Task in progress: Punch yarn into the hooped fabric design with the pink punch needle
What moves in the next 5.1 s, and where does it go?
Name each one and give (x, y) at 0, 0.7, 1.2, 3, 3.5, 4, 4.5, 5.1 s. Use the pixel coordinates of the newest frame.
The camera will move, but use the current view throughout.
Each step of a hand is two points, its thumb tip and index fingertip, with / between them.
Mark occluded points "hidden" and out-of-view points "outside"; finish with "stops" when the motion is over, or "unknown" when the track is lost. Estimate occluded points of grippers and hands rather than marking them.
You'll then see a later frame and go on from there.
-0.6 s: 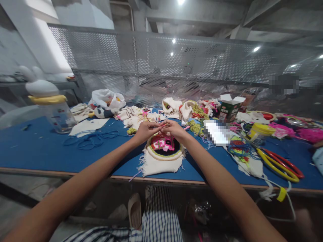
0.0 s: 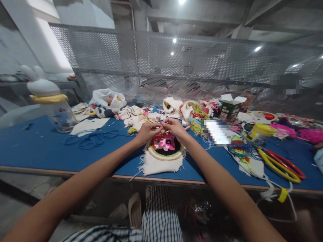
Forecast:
thin pale yarn strand: hidden hidden hidden (167, 122) (165, 117) (162, 120) stops
left hand: (164, 128)/(163, 128) (165, 129)/(164, 130) (165, 130)/(164, 131) (153, 127)/(152, 123) (150, 124)/(154, 122) (150, 125)/(154, 122) (150, 124)/(155, 122) (155, 129)/(155, 123)
right hand: (162, 121)/(160, 122) (166, 118)/(163, 118) (167, 116)/(166, 117) (177, 129)/(177, 126) (175, 116)/(175, 111) (169, 122)/(169, 119) (170, 122)/(170, 119) (165, 125)/(166, 121)

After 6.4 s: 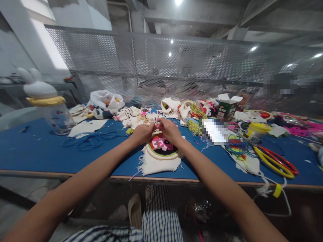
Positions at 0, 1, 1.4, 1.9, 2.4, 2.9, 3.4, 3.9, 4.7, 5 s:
left hand: (154, 131)/(153, 128) (157, 126)/(154, 127) (157, 128)/(155, 126) (157, 128)/(157, 126) (148, 124)/(151, 124) (148, 125)/(153, 126) (151, 127)/(155, 128) (150, 123)/(150, 123) (152, 124)/(151, 126) (155, 126)/(154, 128)
right hand: (157, 126)/(157, 122) (160, 124)/(160, 121) (159, 125)/(160, 122) (158, 127)/(159, 123) (163, 122)/(163, 120) (161, 124)/(161, 121) (157, 127)/(156, 123) (164, 121)/(165, 118) (159, 125)/(159, 122) (156, 128)/(155, 124)

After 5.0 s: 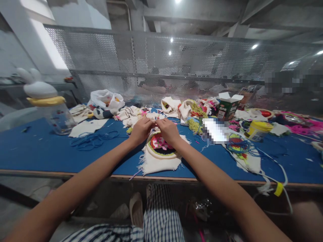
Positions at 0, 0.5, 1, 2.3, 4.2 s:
pink punch needle: (156, 123) (157, 123) (163, 122) (147, 119) (144, 115)
left hand: (155, 125)/(154, 127) (154, 125)/(152, 125) (156, 126)/(155, 125) (140, 117)/(139, 115) (139, 116)/(138, 115)
right hand: (156, 127)/(156, 124) (158, 126)/(158, 122) (156, 127)/(156, 123) (183, 124)/(184, 122) (188, 118)/(191, 115)

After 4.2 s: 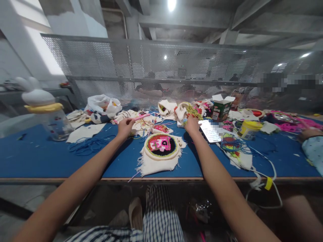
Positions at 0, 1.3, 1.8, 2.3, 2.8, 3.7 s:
pink punch needle: (141, 118) (149, 123) (148, 123) (149, 122) (146, 121) (153, 125)
thin pale yarn strand: (170, 119) (164, 123) (166, 122) (168, 122) (168, 122) hidden
left hand: (136, 119)/(135, 118) (143, 123)/(144, 122) (143, 123)/(143, 122) (142, 123)/(142, 122) (140, 121)/(140, 120) (147, 125)/(148, 125)
right hand: (184, 120)/(187, 116) (167, 120)/(166, 120) (173, 117)/(172, 117) (177, 115)/(175, 116) (178, 117)/(177, 118) (160, 121)/(157, 122)

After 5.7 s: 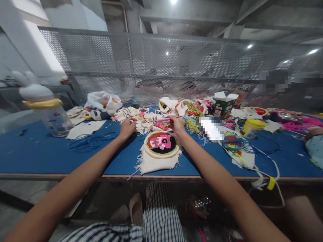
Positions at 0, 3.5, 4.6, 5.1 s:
thin pale yarn strand: (143, 122) (148, 125) (150, 126) (151, 126)
left hand: (138, 121)/(137, 120) (147, 125)/(146, 122) (151, 128)/(150, 127) (151, 128)/(151, 127)

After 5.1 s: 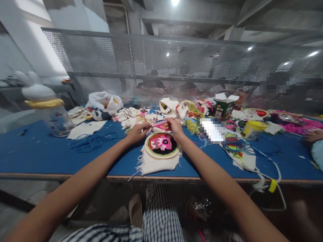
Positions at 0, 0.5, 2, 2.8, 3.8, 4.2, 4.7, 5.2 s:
pink punch needle: (160, 124) (160, 124) (160, 126) (169, 120) (166, 123) (164, 125) hidden hidden
left hand: (152, 129)/(151, 127) (151, 129)/(151, 127) (162, 120)/(163, 118) (177, 109)/(173, 111) (162, 118)/(164, 114) (164, 120)/(163, 114) (163, 120)/(164, 121) (163, 121)/(165, 121)
right hand: (166, 117)/(164, 117) (166, 117)/(164, 117) (153, 126)/(155, 126) (160, 122)/(162, 122) (160, 122)/(162, 124) (158, 123)/(161, 124) stops

